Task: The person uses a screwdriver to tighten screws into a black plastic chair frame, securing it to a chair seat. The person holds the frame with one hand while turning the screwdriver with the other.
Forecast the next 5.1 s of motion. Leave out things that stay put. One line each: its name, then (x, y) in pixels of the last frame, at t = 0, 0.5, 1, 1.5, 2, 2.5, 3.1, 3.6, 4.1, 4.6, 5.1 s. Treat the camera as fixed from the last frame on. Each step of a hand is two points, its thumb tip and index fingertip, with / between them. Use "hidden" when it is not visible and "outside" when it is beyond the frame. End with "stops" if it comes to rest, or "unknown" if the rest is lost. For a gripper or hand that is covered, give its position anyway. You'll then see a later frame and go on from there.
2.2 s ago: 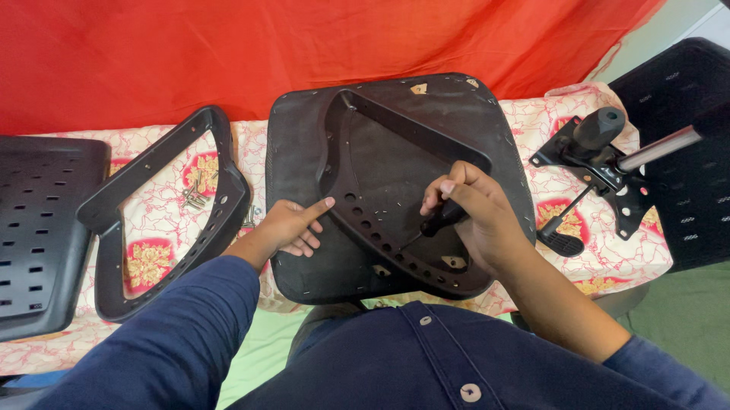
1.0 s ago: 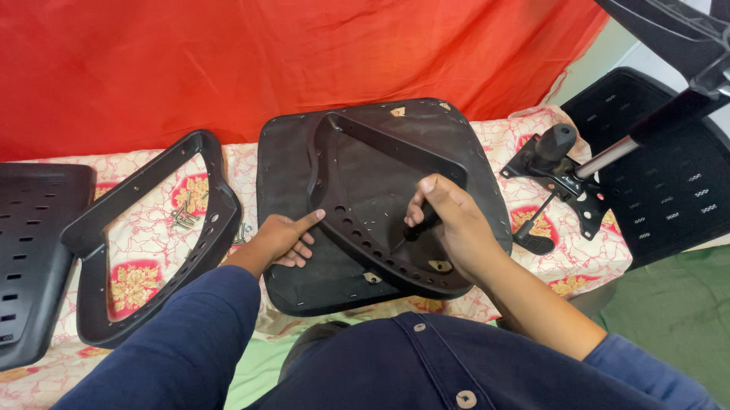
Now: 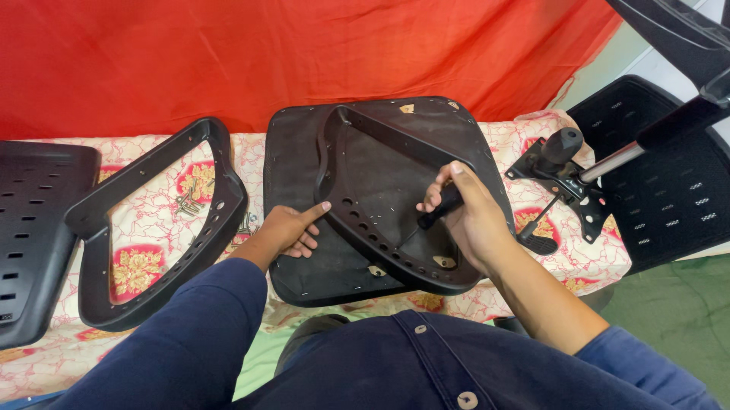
black-handled screwdriver: (432, 215) (422, 214) (428, 216) (401, 228) (411, 216) (421, 207) (436, 219) (426, 210) (441, 212) (436, 198) (422, 193)
right hand: (458, 164)/(441, 180) (443, 176)/(427, 188) (454, 173)/(432, 189) (399, 203)/(392, 215) (416, 171)/(416, 184) (440, 164)/(434, 169) (452, 177)/(451, 188) (448, 172)/(432, 188) (464, 167)/(463, 178) (469, 161)/(454, 169) (448, 156)/(435, 168)

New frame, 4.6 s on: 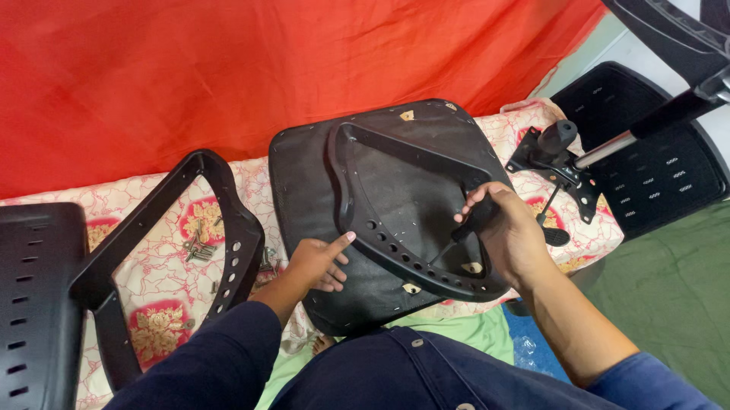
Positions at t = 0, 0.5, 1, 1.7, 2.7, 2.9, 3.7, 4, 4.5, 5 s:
black-handled screwdriver: (465, 228) (452, 226) (454, 234) (443, 237) (449, 244) (445, 241) (441, 235) (444, 232) (442, 250) (440, 250)
left hand: (352, 235)/(342, 264) (353, 233)/(343, 260) (349, 237)/(340, 266) (330, 242)/(322, 270) stops
right hand: (495, 189)/(479, 197) (475, 188)/(461, 199) (465, 191)/(464, 199) (456, 194)/(453, 207) (449, 201)/(462, 212) (450, 192)/(445, 205) (437, 186)/(443, 194) (462, 188)/(432, 197) (435, 207)/(447, 211) (452, 212)/(442, 219)

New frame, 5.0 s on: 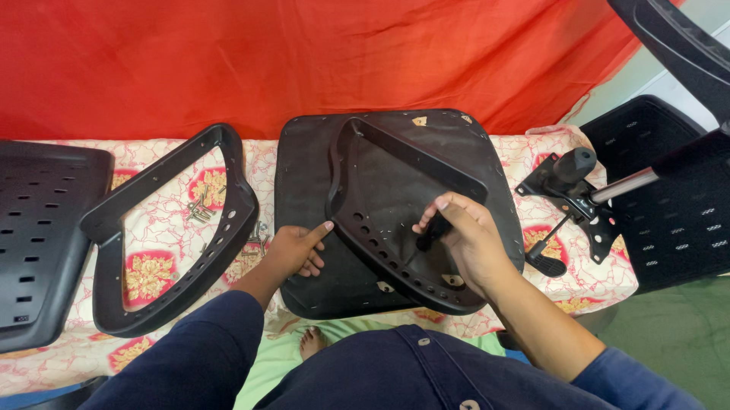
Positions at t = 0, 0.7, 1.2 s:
right hand: (444, 202)/(435, 207) (462, 185)/(443, 194) (447, 187)/(444, 197)

